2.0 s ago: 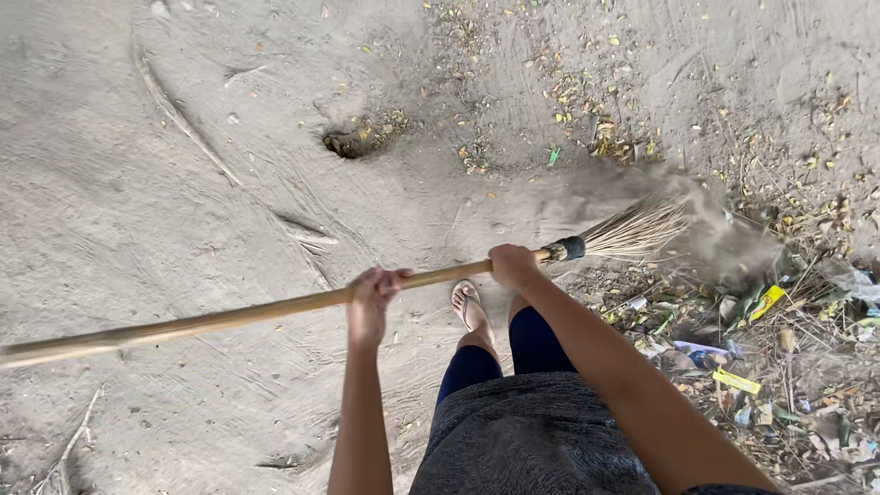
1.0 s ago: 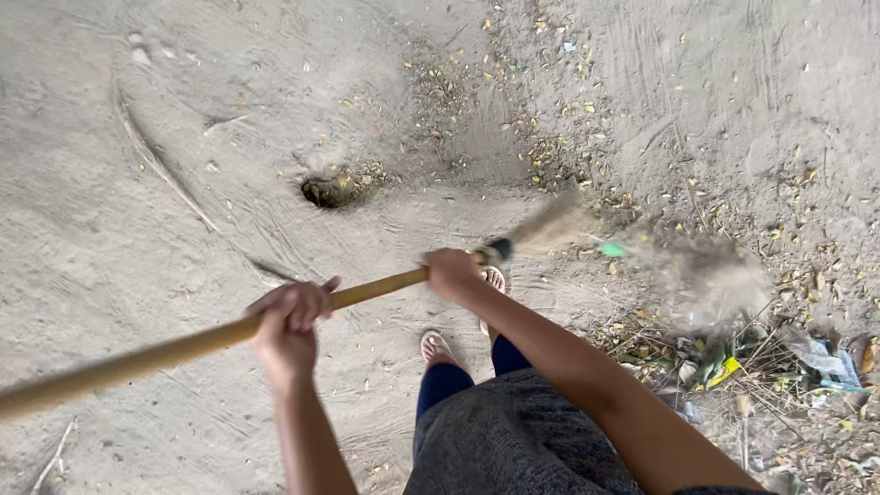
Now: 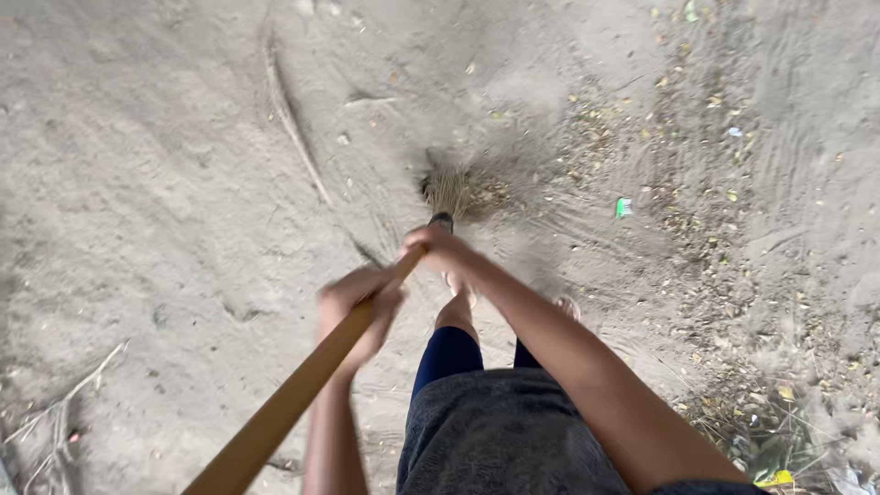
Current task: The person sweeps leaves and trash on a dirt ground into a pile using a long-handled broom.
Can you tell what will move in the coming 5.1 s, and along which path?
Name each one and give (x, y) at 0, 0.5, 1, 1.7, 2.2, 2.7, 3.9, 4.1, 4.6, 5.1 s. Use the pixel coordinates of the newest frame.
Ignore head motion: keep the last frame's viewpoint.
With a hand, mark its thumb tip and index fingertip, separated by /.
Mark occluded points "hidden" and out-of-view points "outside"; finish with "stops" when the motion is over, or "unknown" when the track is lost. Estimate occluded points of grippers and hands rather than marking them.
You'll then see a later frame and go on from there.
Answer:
long-handled broom: (392, 279) (349, 247) (348, 259) (364, 245) (371, 221) (398, 216) (494, 304) (508, 315) (575, 317) (416, 241)
left hand: (392, 294)/(391, 288) (311, 229)/(328, 248) (299, 248)/(318, 265) (300, 214)/(313, 238) (299, 188)/(306, 217) (338, 182)/(339, 211) (484, 276)/(482, 305) (550, 358)/(523, 376) (595, 294)/(587, 311) (438, 227)/(437, 242)
right hand: (412, 257)/(408, 255) (395, 245)/(396, 246) (394, 244)/(394, 248) (409, 244)/(412, 243) (415, 230)/(416, 224) (451, 225)/(452, 220) (521, 301)/(530, 296) (500, 293)/(500, 291) (618, 363)/(624, 357) (426, 239)/(428, 239)

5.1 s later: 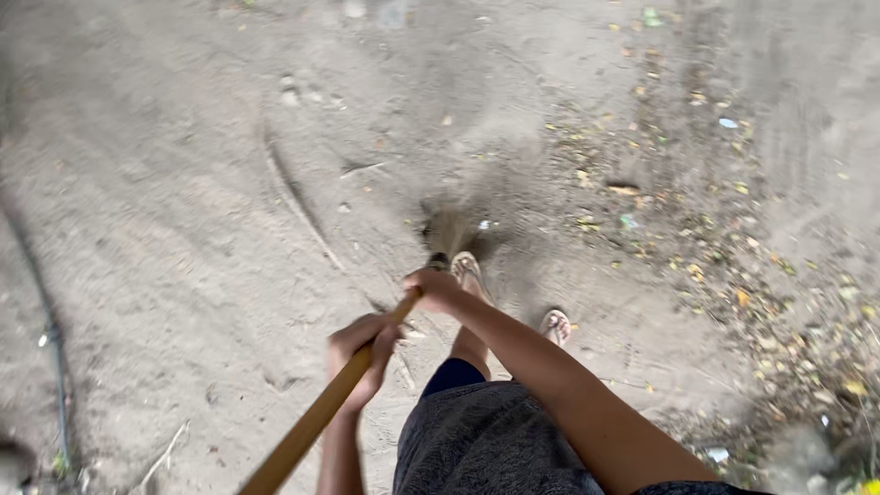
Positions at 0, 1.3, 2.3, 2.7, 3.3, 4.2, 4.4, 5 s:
long-handled broom: (390, 319) (444, 286) (432, 203) (517, 184) (640, 173) (484, 214) (513, 178) (641, 179)
left hand: (386, 324)/(390, 335) (404, 274)/(410, 298) (418, 210)/(419, 232) (497, 145)/(506, 168) (646, 115)/(644, 133) (450, 201)/(457, 214) (491, 140)/(498, 161) (636, 133)/(637, 150)
right hand: (412, 303)/(414, 303) (506, 285)/(507, 281) (448, 191)/(451, 190) (543, 198)/(545, 195) (670, 204)/(680, 207) (530, 206)/(537, 207) (557, 190)/(563, 186) (657, 211)/(659, 211)

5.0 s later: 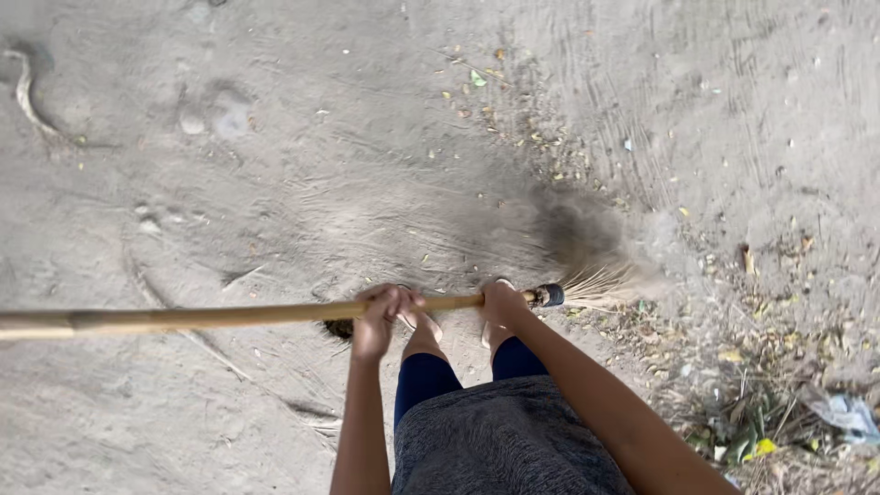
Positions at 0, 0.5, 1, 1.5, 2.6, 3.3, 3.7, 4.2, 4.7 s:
long-handled broom: (437, 302) (433, 249) (442, 225) (429, 250) (404, 108) outside (442, 1) (513, 42) (535, 114)
left hand: (393, 295)/(396, 312) (440, 277)/(443, 288) (408, 190)/(416, 208) (394, 220)/(398, 249) (354, 37)/(358, 71) outside outside outside (545, 27)/(534, 51)
right hand: (478, 306)/(483, 302) (432, 230)/(429, 228) (491, 240)/(498, 236) (464, 255)/(471, 256) (454, 139)/(454, 139) (457, 55)/(456, 54) (462, 52)/(462, 55) (532, 102)/(535, 103) (558, 174)/(559, 179)

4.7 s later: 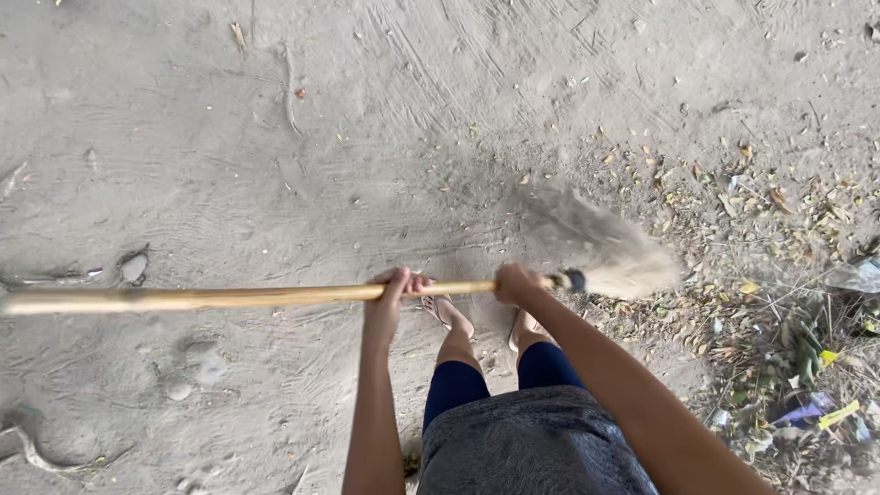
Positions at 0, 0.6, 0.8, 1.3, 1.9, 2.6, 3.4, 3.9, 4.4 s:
long-handled broom: (445, 287) (426, 324) (536, 318) (481, 357) (410, 386) (461, 297) (519, 222) (452, 266) (493, 281)
left hand: (406, 272)/(409, 295) (386, 350)/(416, 358) (536, 316)/(543, 329) (461, 374)/(474, 369) (362, 416)/(374, 435) (433, 300)/(445, 319) (509, 196)/(516, 216) (426, 254)/(439, 274) (464, 259)/(470, 272)
right hand: (498, 289)/(502, 289) (439, 311)/(445, 302) (575, 301)/(582, 300) (503, 342)/(499, 334) (448, 357)/(448, 355) (489, 284)/(487, 281) (544, 228)/(541, 224) (478, 262)/(476, 260) (546, 285)/(555, 276)

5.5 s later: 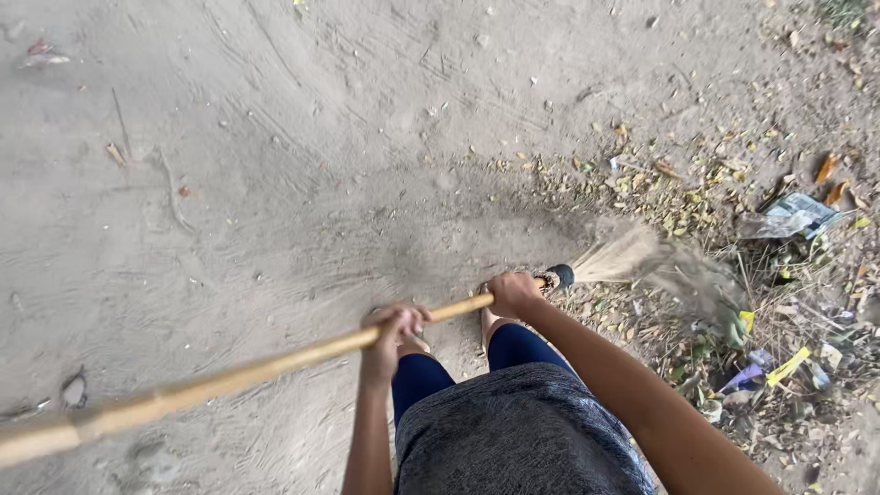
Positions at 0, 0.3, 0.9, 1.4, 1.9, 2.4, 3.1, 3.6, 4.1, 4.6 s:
long-handled broom: (441, 313) (455, 272) (439, 271) (431, 276) (368, 257) (279, 262) (158, 355) (334, 264) (534, 230) (518, 170)
left hand: (404, 308)/(408, 332) (462, 291)/(461, 297) (442, 283)/(434, 283) (435, 279)/(421, 279) (371, 237)/(364, 244) (243, 272)/(248, 274) outside/(32, 437) (264, 254)/(277, 268) (510, 201)/(509, 218) (528, 133)/(532, 156)
right hand: (489, 300)/(492, 296) (451, 251)/(464, 243) (424, 218)/(429, 214) (417, 220)/(422, 216) (405, 224)/(404, 220) (312, 246)/(316, 242) (238, 319)/(241, 320) (397, 251)/(399, 251) (574, 233)/(576, 234) (519, 184)/(517, 182)

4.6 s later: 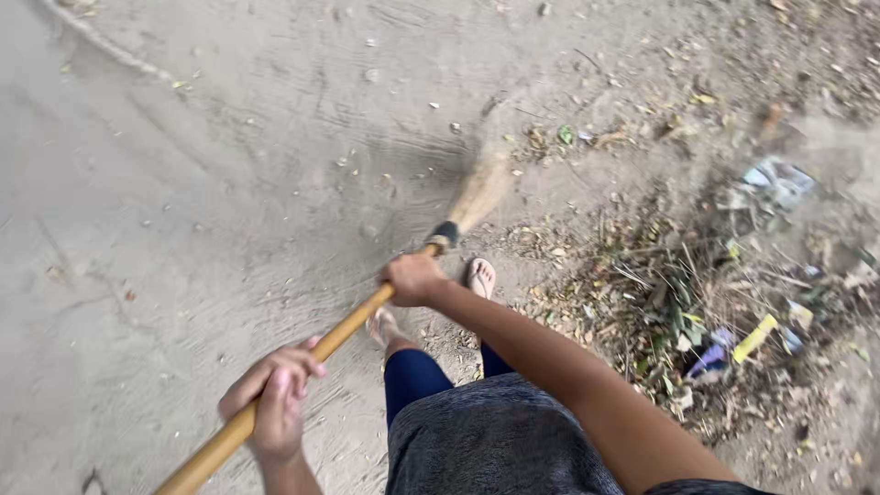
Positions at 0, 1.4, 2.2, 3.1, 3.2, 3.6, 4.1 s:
long-handled broom: (351, 323) (309, 308) (485, 194) (398, 157) (455, 151) (417, 39) outside
left hand: (284, 367)/(301, 378) (241, 316)/(261, 322) (460, 164)/(473, 177) (351, 121)/(367, 129) (416, 120)/(430, 129) outside outside
right hand: (389, 294)/(390, 289) (362, 287)/(363, 284) (519, 207)/(520, 202) (436, 170)/(432, 165) (495, 162)/(493, 157) (467, 75)/(472, 69) (549, 44)/(549, 47)

